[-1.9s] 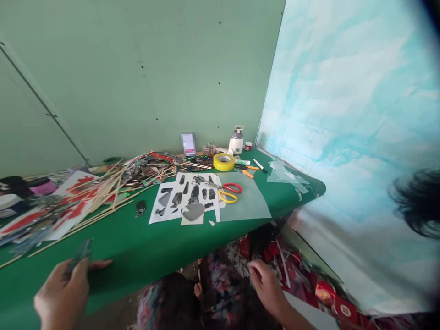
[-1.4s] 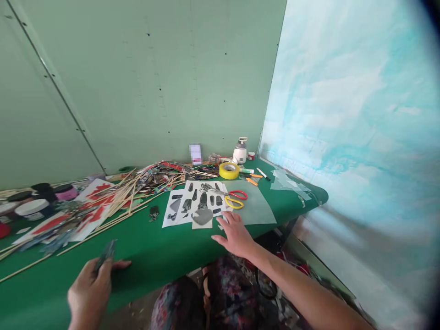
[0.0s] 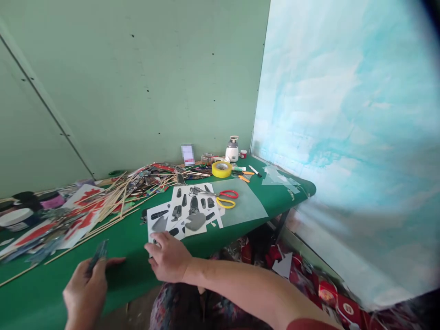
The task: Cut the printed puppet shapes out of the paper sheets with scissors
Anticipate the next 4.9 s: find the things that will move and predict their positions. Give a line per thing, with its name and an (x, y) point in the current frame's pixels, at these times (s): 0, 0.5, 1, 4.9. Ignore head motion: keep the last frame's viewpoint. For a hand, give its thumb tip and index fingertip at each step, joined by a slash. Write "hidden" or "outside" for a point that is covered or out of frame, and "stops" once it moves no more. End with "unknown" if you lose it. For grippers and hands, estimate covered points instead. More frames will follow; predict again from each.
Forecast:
white printed puppet sheet: (159, 222) (161, 223) (159, 228) (154, 230)
dark paper puppet cutout: (98, 256) (139, 247) (123, 258) (144, 231)
left hand: (108, 258)/(117, 257) (140, 250)/(141, 246) (128, 261)/(135, 258) (148, 234)/(150, 237)
right hand: (153, 259)/(151, 249) (150, 264)/(158, 246) (158, 262)/(159, 247) (248, 243)/(248, 245)

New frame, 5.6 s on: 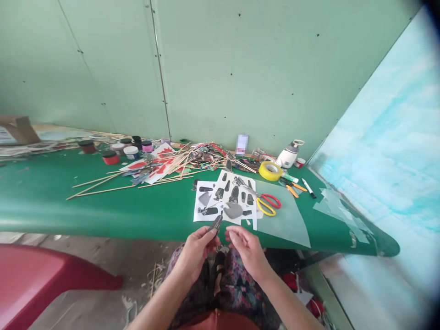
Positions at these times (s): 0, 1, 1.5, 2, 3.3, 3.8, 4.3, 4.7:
printed puppet sheet with pink face: hidden (22, 237) (22, 237) (203, 185) hidden hidden (185, 223) (191, 224)
dark paper puppet cutout: (217, 223) (189, 184) hidden hidden (192, 184) stops
clear plastic cup with paintbrush: (258, 155) (258, 155) (258, 155) (258, 155) hidden hidden (257, 145) (232, 148)
left hand: (219, 229)/(217, 236) (189, 181)/(186, 182) (179, 182)/(183, 181) (183, 180)/(187, 182) unknown
right hand: (230, 232)/(224, 231) (222, 220)/(218, 222) (234, 185)/(222, 190) (217, 184)/(216, 183) unknown

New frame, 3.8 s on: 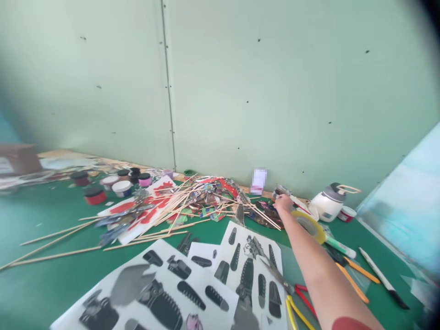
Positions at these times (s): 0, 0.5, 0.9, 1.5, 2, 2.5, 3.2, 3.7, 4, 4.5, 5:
printed puppet sheet with pink face: hidden (167, 316) outside outside outside outside outside outside outside outside outside
clear plastic cup with paintbrush: hidden (285, 191) (250, 208) (23, 318) (4, 310) outside outside outside outside outside hidden
translucent plastic sheet: (292, 268) (292, 268) (292, 268) (292, 268) (292, 268) (292, 268) (292, 268) (292, 268) outside outside outside

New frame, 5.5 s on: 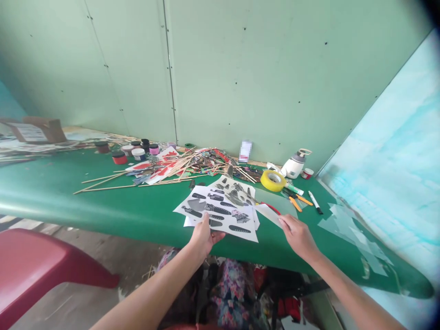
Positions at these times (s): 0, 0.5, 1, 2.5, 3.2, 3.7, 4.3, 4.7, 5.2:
printed puppet sheet with pink face: (219, 214) (207, 213) (192, 207) (201, 197) (201, 193) stops
translucent plastic sheet: (278, 207) (283, 218) (272, 222) (278, 219) (280, 211) stops
left hand: (210, 214)/(216, 216) (193, 224)/(193, 224) (193, 219)/(194, 218) (199, 211)/(199, 200) (195, 205)/(198, 201) (201, 214)/(207, 204) (202, 213)/(206, 204) (203, 212)/(206, 200) (200, 207)/(205, 201)
right hand: (282, 220)/(276, 221) (273, 235)/(266, 232) (262, 243)/(255, 238) (275, 238)/(271, 232) (250, 198)/(247, 200) (224, 176)/(223, 173) (229, 166)/(229, 161) (257, 198)/(257, 199) (265, 216)/(261, 204)

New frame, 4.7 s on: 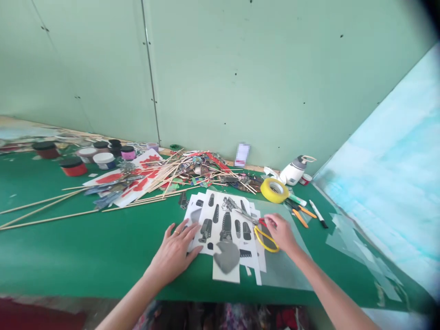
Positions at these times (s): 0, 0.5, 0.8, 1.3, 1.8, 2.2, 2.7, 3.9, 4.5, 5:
red and yellow scissors: (257, 225) (263, 228) (263, 227) (262, 234) (263, 233) (267, 235) (267, 236) (261, 264) (265, 240) (259, 244)
partly cut printed puppet sheet: (226, 228) (226, 228) (226, 228) (226, 228) (226, 228) (228, 226) (227, 226) (220, 246) (215, 231) (208, 237)
left hand: (198, 245)/(202, 226) (194, 238)/(199, 226) (190, 232)/(196, 222) (211, 292)/(212, 281) (219, 260)/(224, 258) (203, 233)/(209, 232) (208, 228)/(211, 223) (196, 253)/(199, 245) (201, 229)/(200, 220) (191, 233)/(186, 230)
right hand: (263, 218)/(262, 219) (272, 240)/(268, 226) (272, 240)/(266, 226) (264, 237)/(261, 228) (263, 236)/(260, 227) (265, 238)/(261, 226) (268, 244)/(262, 227) (257, 272)/(257, 250) (261, 245)/(264, 233) (259, 248)/(260, 237)

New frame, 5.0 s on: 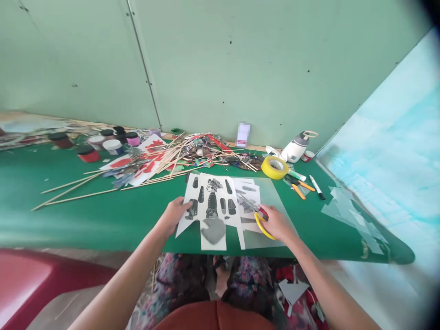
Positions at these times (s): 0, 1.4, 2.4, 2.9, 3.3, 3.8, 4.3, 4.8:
red and yellow scissors: (257, 213) hidden (201, 255) (205, 249) (204, 249) (205, 250) (208, 256) (209, 254)
left hand: (196, 204)/(192, 202) (194, 216)/(194, 215) (192, 216)/(193, 215) (192, 217)/(194, 216) (192, 217)/(193, 217) (192, 215)/(194, 216) stops

